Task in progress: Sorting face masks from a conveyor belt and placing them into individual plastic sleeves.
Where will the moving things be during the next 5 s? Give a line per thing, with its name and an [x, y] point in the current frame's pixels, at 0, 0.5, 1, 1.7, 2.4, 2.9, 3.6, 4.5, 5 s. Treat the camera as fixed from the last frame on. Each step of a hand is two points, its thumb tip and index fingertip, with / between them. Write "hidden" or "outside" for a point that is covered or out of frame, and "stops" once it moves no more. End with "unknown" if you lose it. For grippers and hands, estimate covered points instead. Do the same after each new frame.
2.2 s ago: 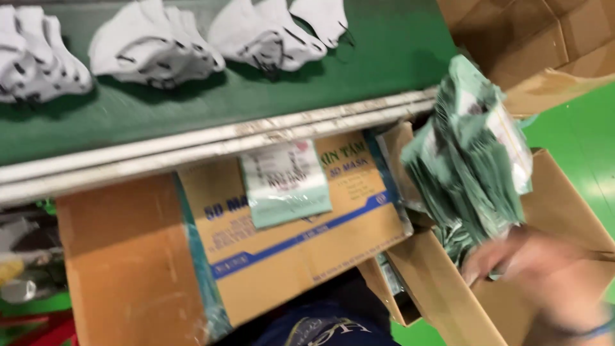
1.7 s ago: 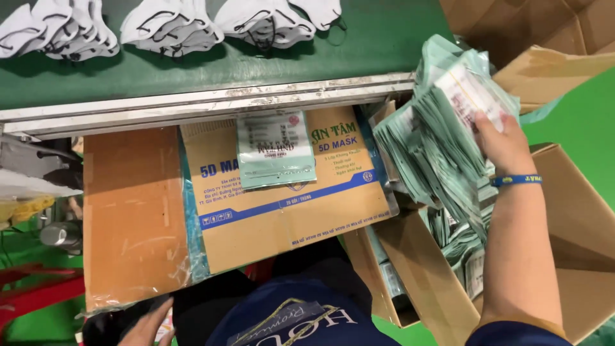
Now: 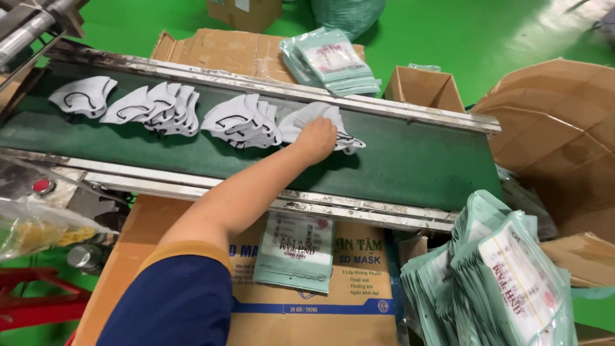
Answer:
stack of grey face masks: [320, 129] [339, 230] [260, 290] [183, 314] [165, 223] [107, 241] stops
stack of grey face masks: [242, 122] [242, 122] [242, 122] [242, 122] [242, 122] [248, 111] [216, 310] [232, 320] outside
left hand: [331, 140]/[330, 132] [347, 218]/[332, 228] [240, 270]/[247, 265] [211, 320]/[219, 267] [180, 215]/[164, 200] [262, 135]/[272, 109] [210, 312]/[221, 243] [232, 312]/[237, 285] outside/[231, 328]
right hand: [352, 343]/[357, 330] [320, 244]/[334, 225] [290, 287]/[295, 267] [228, 311]/[237, 258] [198, 247]/[216, 214] [304, 314]/[301, 309] [253, 313]/[252, 283] [268, 315]/[270, 296] [280, 289]/[285, 260]

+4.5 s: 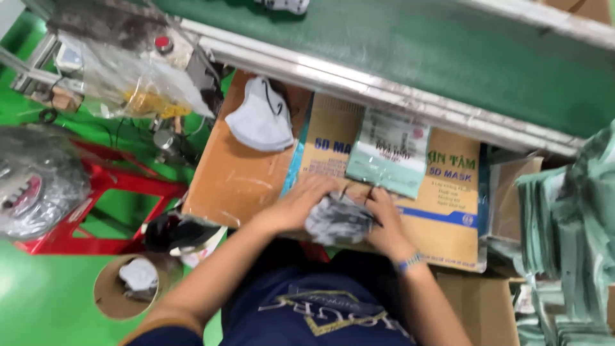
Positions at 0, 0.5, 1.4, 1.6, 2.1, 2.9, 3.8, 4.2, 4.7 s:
stack of grey face masks: [340, 218] [352, 244] [337, 251] [337, 251] [338, 207] [369, 184] [376, 253] [378, 259] [379, 244]
green printed plastic sleeve: [389, 151] [389, 151] [376, 156] [378, 158] [371, 171] [375, 181] [376, 251] [380, 255] [380, 242]
left hand: [331, 214]/[338, 190] [329, 255]/[348, 223] [339, 252]/[349, 222] [338, 253]/[349, 221] [325, 210]/[338, 192] [345, 203]/[351, 189] [353, 265]/[351, 263] [372, 242]/[371, 231] [368, 231]/[365, 224]
right hand: [354, 224]/[359, 207] [373, 200]/[380, 174] [365, 202]/[369, 191] [375, 187]/[374, 178] [378, 192]/[366, 185] [337, 234]/[337, 203] [375, 256]/[363, 237] [393, 237]/[393, 221] [414, 233]/[413, 226]

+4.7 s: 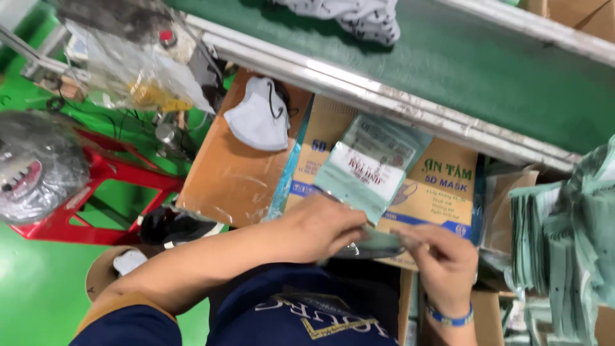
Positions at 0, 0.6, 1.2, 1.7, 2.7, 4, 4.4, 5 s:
stack of grey face masks: [370, 246] [601, 122] stops
stack of grey face masks: [360, 18] [348, 16] [417, 129] [316, 209] [297, 218] [340, 197] [345, 269] [351, 275]
green printed plastic sleeve: [371, 243] [576, 126] stops
green printed plastic sleeve: [371, 167] [371, 167] [371, 167] [371, 167] [370, 165] [369, 206] [349, 268] [351, 268]
left hand: [360, 231]/[357, 224] [343, 59]/[370, 10] [398, 167]/[392, 113] [302, 229]/[311, 180] [270, 235]/[298, 218] [338, 211]/[340, 193] [343, 281]/[348, 267] [339, 252]/[334, 244]
right hand: [407, 239]/[406, 231] [457, 240]/[451, 234] [380, 174]/[396, 163] [320, 235]/[334, 194] [359, 207]/[357, 193] [331, 220]/[342, 189] [329, 269]/[331, 233] [376, 255]/[370, 247]

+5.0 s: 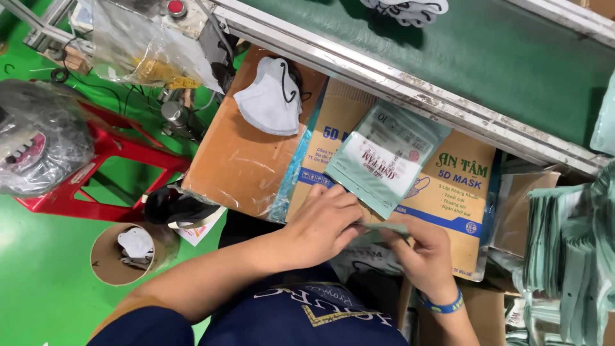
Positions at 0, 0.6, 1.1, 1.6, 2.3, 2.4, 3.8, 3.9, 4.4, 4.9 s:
stack of grey face masks: [370, 259] [593, 71] [570, 85] stops
stack of grey face masks: [407, 11] outside [440, 36] [370, 181] [353, 213] [346, 231] [344, 234] [357, 224] [369, 180] [364, 245]
green printed plastic sleeve: [371, 253] [581, 70] [561, 83] stops
green printed plastic sleeve: [387, 158] [387, 158] [387, 158] [387, 158] [387, 158] [387, 158] [391, 142] [390, 153] [391, 174] [365, 238]
left hand: [354, 234]/[350, 227] [387, 21]/outside [425, 60]/[433, 26] [358, 211]/[379, 160] [313, 252]/[332, 176] [326, 247]/[343, 202] [334, 222]/[360, 212] [334, 219]/[364, 203] [344, 187]/[351, 178] [348, 228]/[350, 211]
right hand: [391, 238]/[386, 231] [506, 225]/[507, 214] [399, 141]/[446, 105] [364, 199]/[386, 167] [332, 228]/[336, 193] [322, 255]/[321, 231] [386, 172]/[374, 159] [394, 175]/[382, 163] [352, 197]/[366, 166] [370, 231]/[369, 220]

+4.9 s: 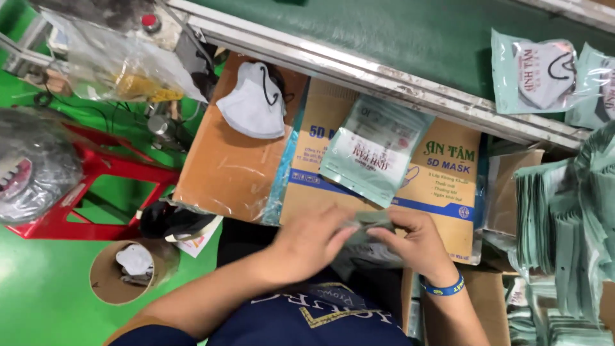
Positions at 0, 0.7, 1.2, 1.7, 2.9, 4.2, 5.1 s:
stack of grey face masks: [368, 249] [445, 150] [517, 41] stops
stack of grey face masks: outside outside outside [429, 105] [330, 224] [343, 246] [353, 267]
green printed plastic sleeve: [369, 242] [448, 131] [510, 42] stops
green printed plastic sleeve: [376, 149] [376, 149] [376, 149] [376, 149] [376, 149] [349, 184] [350, 262]
left hand: [351, 233]/[351, 216] [432, 103]/[425, 95] [343, 22]/outside [416, 140]/[406, 105] [324, 216]/[324, 196] [325, 234]/[348, 225] [344, 255]/[343, 241]
right hand: [373, 235]/[371, 223] [513, 227]/[536, 211] [433, 184]/[433, 174] [395, 148]/[423, 124] [337, 226]/[336, 209] [377, 184]/[366, 180] [361, 240]/[362, 230]

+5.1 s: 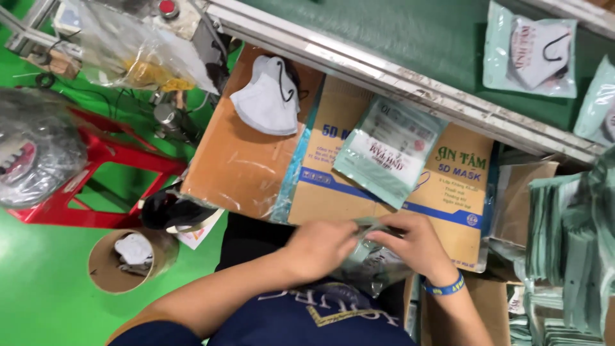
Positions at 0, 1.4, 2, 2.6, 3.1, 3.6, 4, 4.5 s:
stack of grey face masks: [371, 261] [498, 21] stops
stack of grey face masks: hidden outside [407, 159] [346, 190] [381, 229] [317, 202] [351, 239] [349, 184]
green printed plastic sleeve: [373, 255] [487, 20] stops
green printed plastic sleeve: [390, 150] [390, 150] [390, 150] [390, 150] [390, 150] [406, 145] [402, 144] [401, 188]
left hand: [355, 251]/[354, 237] outside [373, 151]/[373, 48] [334, 221]/[340, 169] [346, 244]/[354, 196] [309, 202]/[321, 173] [352, 233]/[359, 218] [355, 183]/[359, 171]
right hand: [373, 237]/[374, 228] [426, 207]/[425, 206] [392, 184]/[395, 170] [344, 212]/[360, 176] [360, 238]/[361, 214] [378, 196]/[378, 184] [382, 182]/[379, 164] [386, 183]/[389, 159]

